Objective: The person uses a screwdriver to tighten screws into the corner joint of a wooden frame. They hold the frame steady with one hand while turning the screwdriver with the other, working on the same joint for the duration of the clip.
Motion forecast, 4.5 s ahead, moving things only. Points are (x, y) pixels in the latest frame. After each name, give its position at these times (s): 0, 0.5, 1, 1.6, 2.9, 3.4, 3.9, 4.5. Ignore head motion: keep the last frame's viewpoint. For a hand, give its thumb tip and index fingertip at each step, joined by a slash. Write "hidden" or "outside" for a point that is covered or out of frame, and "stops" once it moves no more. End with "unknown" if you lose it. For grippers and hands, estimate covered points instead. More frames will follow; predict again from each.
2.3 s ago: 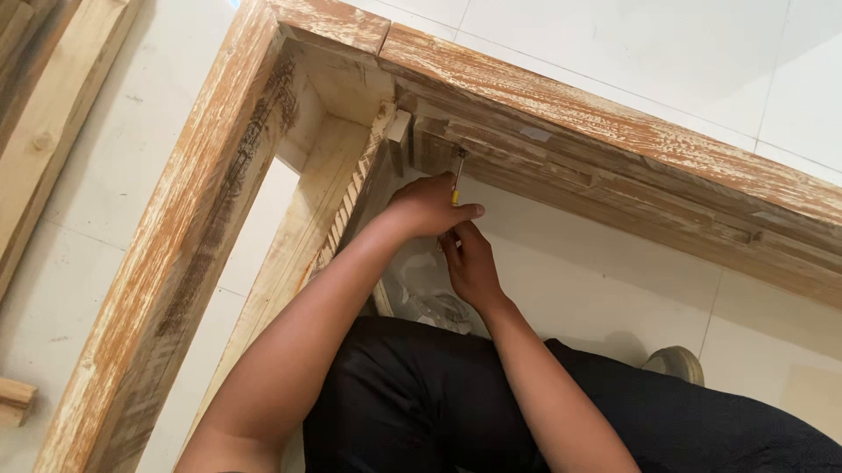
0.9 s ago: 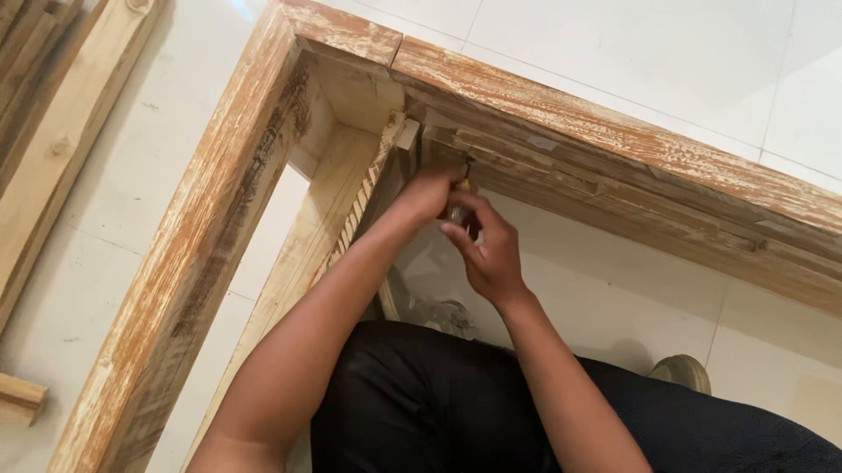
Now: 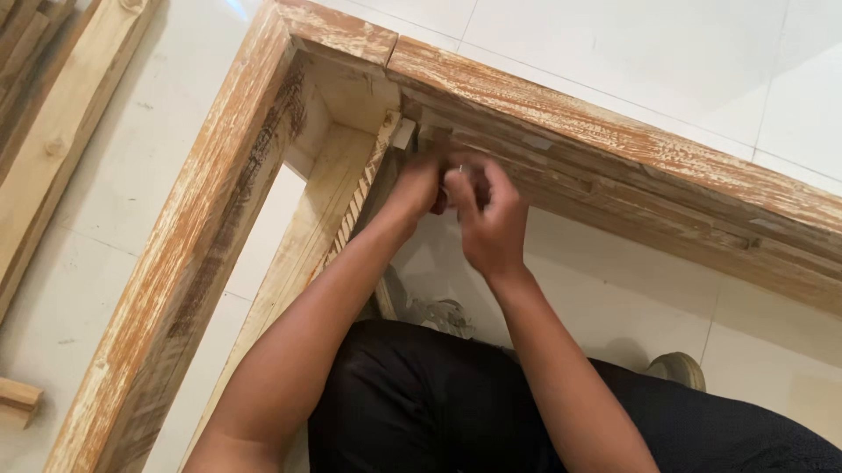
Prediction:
screwdriver with yellow and clear handle: (462, 171) (454, 208) (458, 211) (458, 206) (456, 206) (458, 205) (457, 205) (474, 152)
left hand: (456, 158)/(466, 176) (461, 210)/(450, 219) (480, 228)/(454, 199) (485, 224)/(455, 192) (477, 219)/(454, 190) (464, 207)/(450, 198) (445, 198)/(448, 200) (459, 197)/(463, 199)
right hand: (452, 169)/(450, 165) (442, 251)/(437, 252) (446, 244)/(447, 251) (437, 240)/(445, 252) (442, 240)/(439, 240) (447, 241)/(437, 232) (438, 249)/(444, 223) (464, 147)/(460, 158)

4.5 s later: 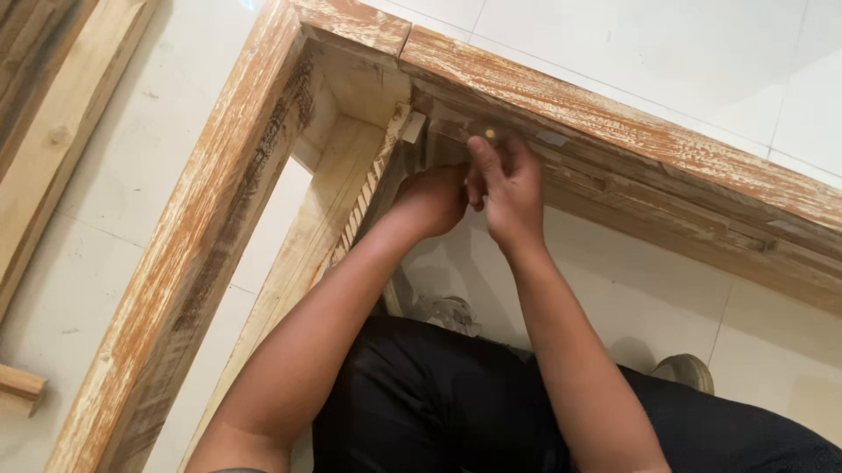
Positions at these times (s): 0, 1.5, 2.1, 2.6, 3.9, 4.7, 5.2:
screwdriver with yellow and clear handle: (484, 145) (462, 209) (435, 210) (453, 212) (452, 197) (458, 195) (460, 199)
left hand: (468, 190)/(471, 193) (469, 195)/(465, 199) (436, 206)/(445, 206) (452, 209)/(460, 208) (452, 207)/(466, 204) (456, 195)/(462, 203) (459, 191)/(473, 210)
right hand: (475, 139)/(470, 150) (463, 240)/(469, 224) (493, 248)/(492, 233) (575, 224)/(581, 199) (525, 202)/(525, 167) stops

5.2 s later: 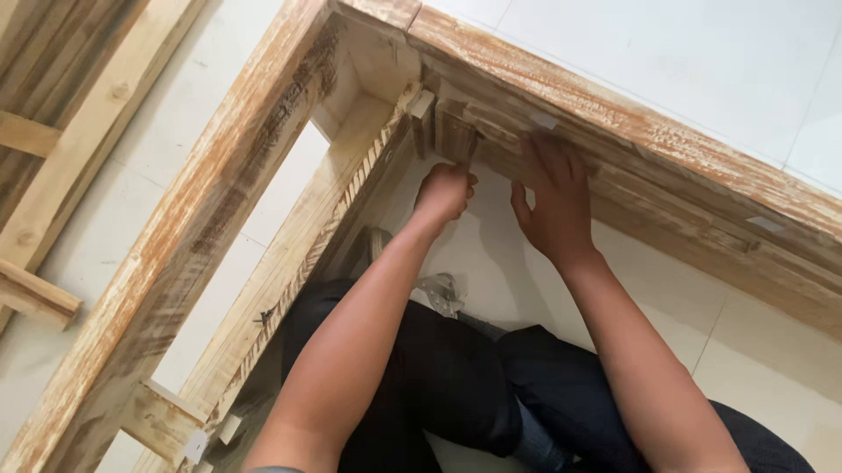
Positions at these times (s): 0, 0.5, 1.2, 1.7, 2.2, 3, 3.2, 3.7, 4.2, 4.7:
screwdriver with yellow and clear handle: (464, 172) (464, 160) (464, 142) (464, 179) (466, 178) (466, 173) stops
left hand: (464, 164)/(476, 184) (468, 156)/(475, 164) (473, 138)/(477, 152) (464, 181)/(461, 184) (464, 188)/(463, 190) (462, 176)/(460, 175) (466, 178)/(463, 180) (467, 172)/(460, 177) (470, 169)/(469, 189) (471, 146)/(479, 163)

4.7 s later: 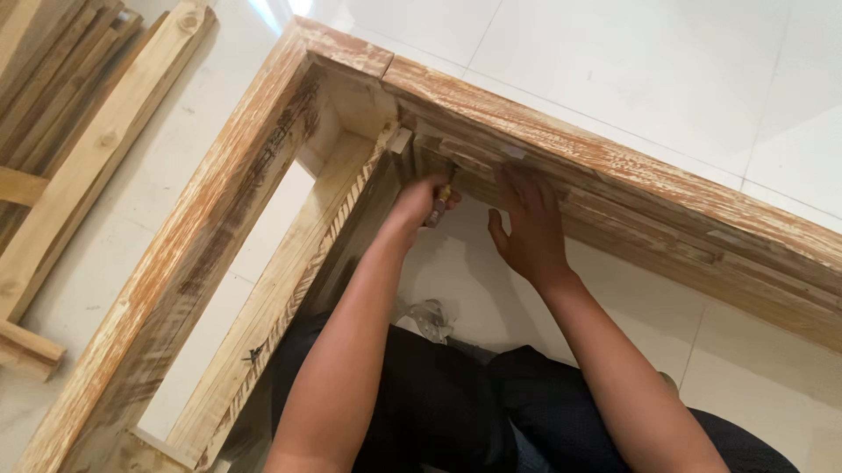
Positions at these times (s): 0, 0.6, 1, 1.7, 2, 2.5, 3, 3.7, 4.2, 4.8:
screwdriver with yellow and clear handle: (442, 198) (451, 166) (455, 156) (443, 179) (447, 218) (443, 203) stops
left hand: (447, 177)/(455, 193) (453, 163)/(463, 178) (454, 151)/(465, 173) (452, 173)/(452, 182) (450, 214)/(445, 215) (439, 206)/(438, 203) (439, 201)/(438, 198) (443, 202)/(440, 200) stops

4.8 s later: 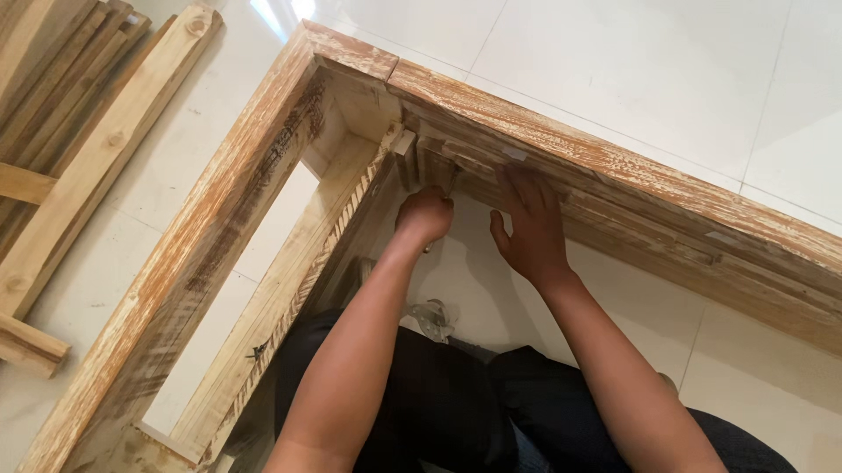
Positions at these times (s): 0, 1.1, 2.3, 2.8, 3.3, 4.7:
screwdriver with yellow and clear handle: (446, 200) (447, 197) (448, 197) (447, 187) (451, 182) (445, 206)
left hand: (447, 199)/(445, 202) (442, 187)/(452, 188) (426, 184)/(443, 194) (431, 167)/(442, 185) (449, 164)/(446, 181) (447, 207)/(449, 209)

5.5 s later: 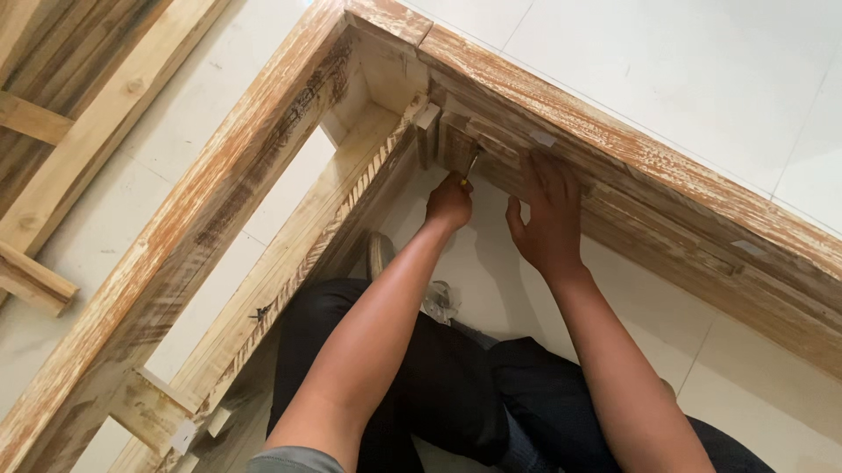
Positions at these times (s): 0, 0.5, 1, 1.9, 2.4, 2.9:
left hand: (460, 188)/(469, 189) (462, 188)/(472, 192) (464, 197)/(473, 195) (466, 185)/(465, 197) (469, 165)/(478, 176) (473, 163)/(474, 166)

